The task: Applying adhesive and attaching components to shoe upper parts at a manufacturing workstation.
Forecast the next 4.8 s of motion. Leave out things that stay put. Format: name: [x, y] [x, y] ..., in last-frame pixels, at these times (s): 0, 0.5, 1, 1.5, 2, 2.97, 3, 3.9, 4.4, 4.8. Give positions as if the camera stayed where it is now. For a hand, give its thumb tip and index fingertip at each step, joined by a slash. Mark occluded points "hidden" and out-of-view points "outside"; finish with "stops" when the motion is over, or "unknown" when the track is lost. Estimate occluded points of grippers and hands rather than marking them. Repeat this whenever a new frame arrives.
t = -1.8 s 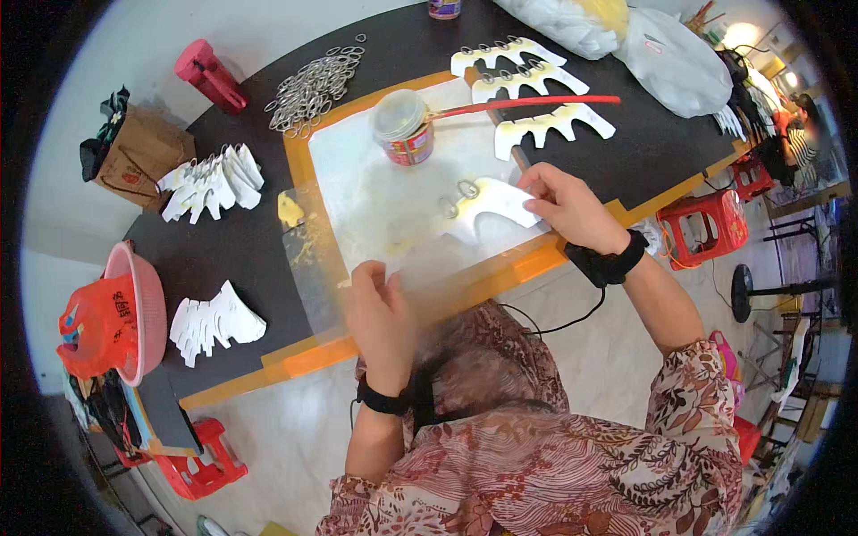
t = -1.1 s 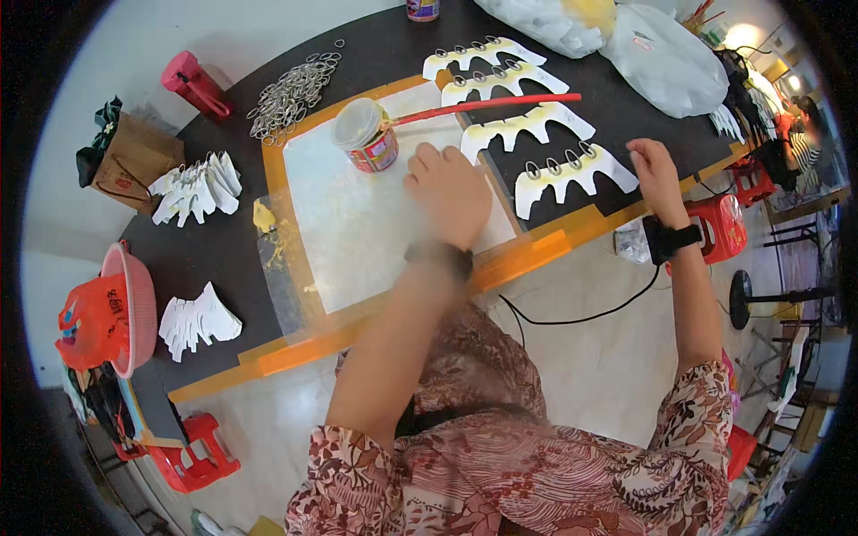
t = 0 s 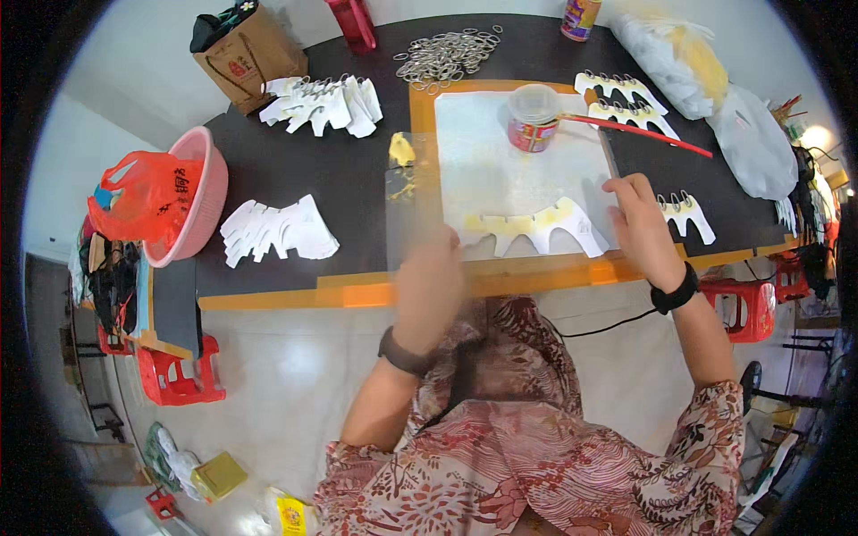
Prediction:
white shoe upper piece with glued edge: [527, 225] [504, 258] [504, 258] [504, 258] [504, 258] [504, 258] [504, 258] hidden hidden hidden
left hand: [454, 250]/[452, 244] [446, 256]/[434, 238] [468, 274]/[462, 253] [415, 373]/[405, 369] [235, 392]/[226, 390] [127, 310]/[128, 307] [127, 307]/[128, 303] [144, 253]/[132, 242] [139, 255]/[122, 231] [142, 254]/[130, 238]
right hand: [615, 202]/[611, 190] [500, 134]/[509, 151] [468, 263]/[481, 260] [425, 356]/[420, 336] [228, 377]/[240, 375] [146, 273]/[145, 276] [146, 270]/[144, 274] [139, 249]/[135, 227] [147, 252]/[144, 215] [145, 244]/[143, 218]

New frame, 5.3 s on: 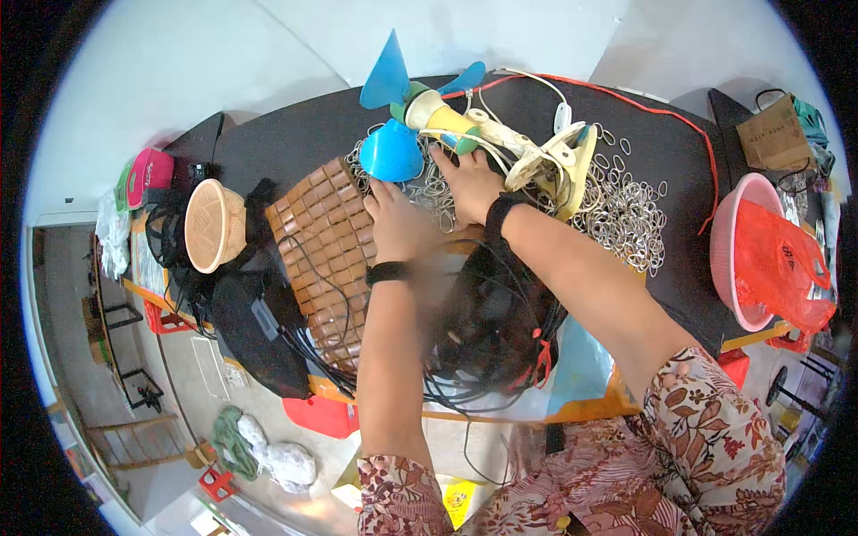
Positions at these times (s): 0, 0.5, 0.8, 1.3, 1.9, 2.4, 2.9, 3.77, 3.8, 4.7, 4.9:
small clip fan with blue blades: [479, 131] [479, 131] [479, 131] [503, 123] [569, 121] stops
brown bamboo tile mat: [323, 252] [323, 252] [305, 251] [321, 232] stops
handful of oval metal rings: [429, 192] [429, 192] [429, 192] [429, 192] [429, 192] [416, 153] [418, 160] [615, 320] [650, 329] [783, 293] [800, 261]
left hand: [440, 236]/[383, 178] [429, 231]/[388, 175] [411, 205]/[350, 149] [421, 163]/[398, 143] [377, 180]/[373, 124] [393, 203]/[394, 132] [417, 193]/[411, 137] [601, 343]/[586, 252] [625, 361]/[615, 271] [774, 308]/[790, 276] [793, 271]/[801, 241]
right hand: [463, 226]/[437, 144] [466, 200]/[449, 161] [460, 234]/[442, 169] [454, 233]/[456, 163] [450, 238]/[440, 212] [444, 173]/[446, 135] [418, 195]/[423, 141] [603, 349]/[598, 261] [630, 363]/[637, 280] [776, 313]/[794, 280] [798, 284]/[810, 250]

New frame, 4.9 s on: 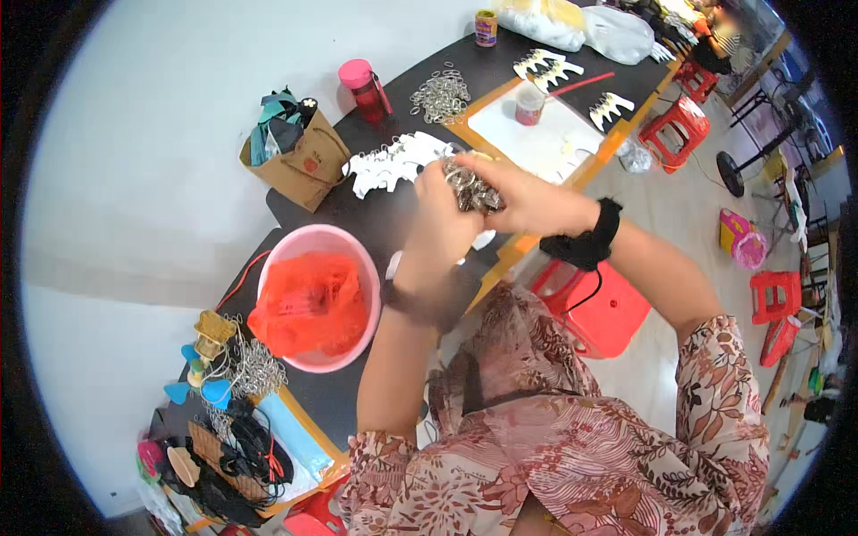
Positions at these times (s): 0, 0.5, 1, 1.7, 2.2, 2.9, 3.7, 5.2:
white shoe upper piece with glued edge: [570, 154] [570, 154] [570, 154] [570, 154] [570, 154] [570, 154] [570, 154] [632, 144]
handful of oval metal rings: [469, 188] [525, 77] [518, 92] [531, 81] stops
left hand: [473, 214]/[450, 164] [536, 91]/[522, 74] [524, 104]/[508, 96] [511, 90]/[507, 89] [533, 65]/[526, 66] [619, 179]/[607, 164] [578, 207]/[573, 199] [621, 186]/[608, 172]
right hand: [480, 226]/[449, 165] [539, 97]/[512, 70] [533, 102]/[516, 89] [555, 64]/[551, 64] [650, 179]/[637, 175] [610, 150]/[602, 151] [603, 154]/[602, 154] [585, 155]/[582, 154]

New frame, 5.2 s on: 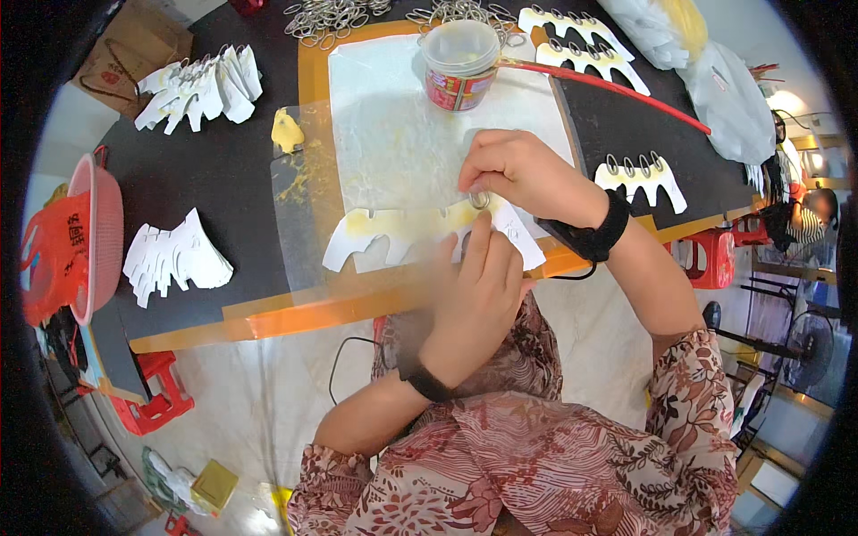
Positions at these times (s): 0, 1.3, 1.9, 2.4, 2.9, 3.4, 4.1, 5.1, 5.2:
oval metal ring: [517, 142] [517, 142] [528, 136] [496, 163] [470, 172] [457, 194] [446, 204] stops
left hand: [523, 285]/[507, 247] [561, 272]/[523, 224] [556, 267]/[532, 233] [543, 268]/[524, 235] [545, 274]/[526, 239] [497, 302]/[473, 267] [499, 291]/[471, 258] [516, 288]/[463, 224] [513, 288]/[460, 224]
right hand: [475, 188]/[470, 183] [530, 146]/[508, 122] [532, 150]/[530, 134] [490, 167]/[492, 162] [467, 171]/[471, 165] [462, 179]/[464, 174] [448, 187]/[448, 181] [457, 190]/[453, 188] [453, 190]/[449, 189]

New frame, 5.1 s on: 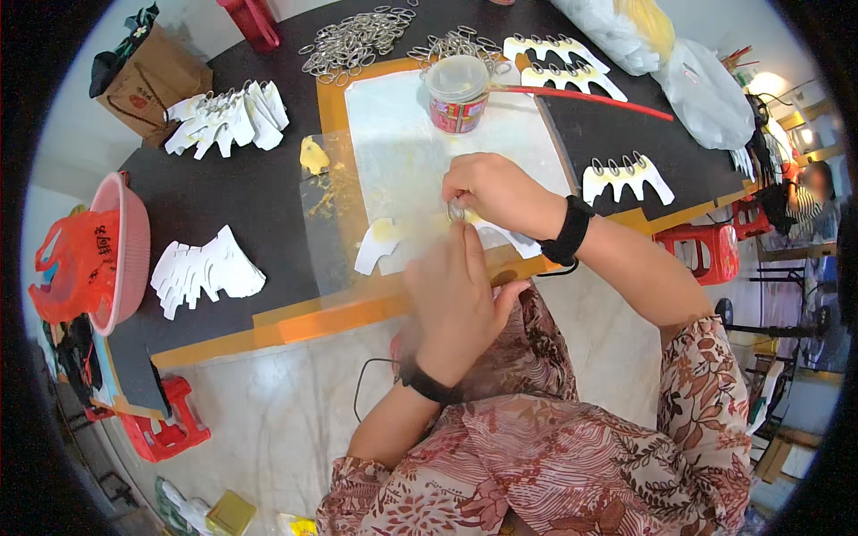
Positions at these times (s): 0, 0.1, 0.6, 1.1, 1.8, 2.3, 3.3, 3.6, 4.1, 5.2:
white shoe upper piece with glued edge: [440, 230] [436, 231] [458, 232] [458, 232] [458, 232] [458, 232] [442, 231] [439, 231] [438, 231] [444, 227]
oval metal ring: hidden hidden hidden hidden hidden [494, 228] [432, 215] stops
left hand: [521, 282]/[468, 227] [518, 282]/[466, 228] [410, 245]/[379, 198] [333, 97]/[313, 91] [322, 87]/[306, 86] [480, 236]/[483, 233] [455, 291]/[442, 254] [470, 292]/[446, 250] [482, 281]/[442, 233] [486, 291]/[447, 249]
right hand: [461, 202]/[458, 200] [458, 202]/[455, 201] [472, 181]/[455, 161] [556, 218]/[554, 214] [547, 221]/[545, 214] [504, 221]/[495, 202] [436, 203]/[436, 199] [427, 206]/[427, 200] [427, 204]/[427, 198] [435, 200]/[428, 195]

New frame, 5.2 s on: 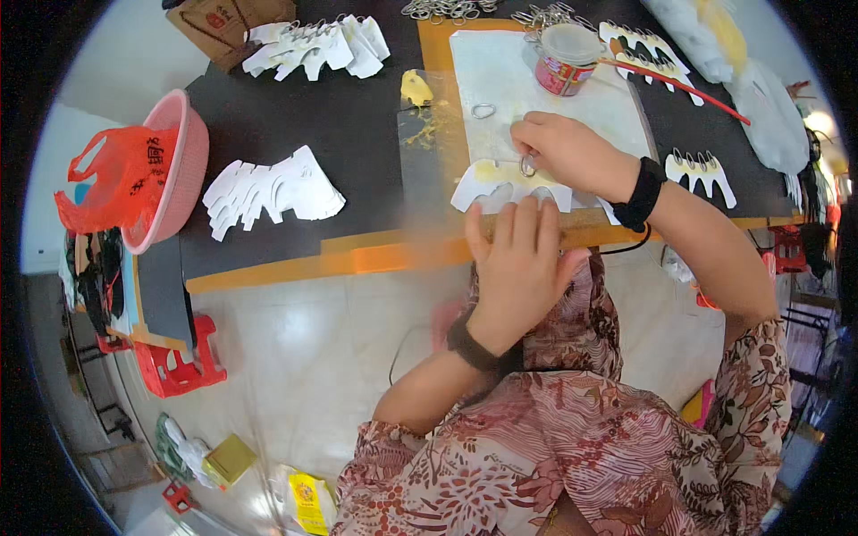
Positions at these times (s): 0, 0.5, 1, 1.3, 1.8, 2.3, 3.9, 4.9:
white shoe upper piece with glued edge: [701, 173] [701, 173] [701, 173] [701, 173] [701, 173] [701, 173] [704, 146] [697, 116]
white shoe upper piece with glued edge: [536, 180] [536, 180] [536, 180] [537, 191] [536, 192] [541, 203] [548, 185] [548, 185]
oval metal ring: [483, 111] [483, 114] [499, 155] [499, 164] [499, 164] hidden [488, 163] hidden
left hand: [576, 251]/[549, 201] [527, 232]/[499, 204] [522, 231]/[498, 206] [537, 236]/[510, 201] [545, 238]/[513, 189] [553, 238]/[513, 180] [483, 230]/[455, 195] [458, 217]/[440, 187]
right hand: [534, 156]/[530, 149] [484, 117]/[488, 99] [501, 144]/[505, 140] [494, 153]/[500, 151] [493, 155]/[493, 151] [496, 162]/[495, 157] [668, 191]/[675, 163] [642, 197]/[644, 158]

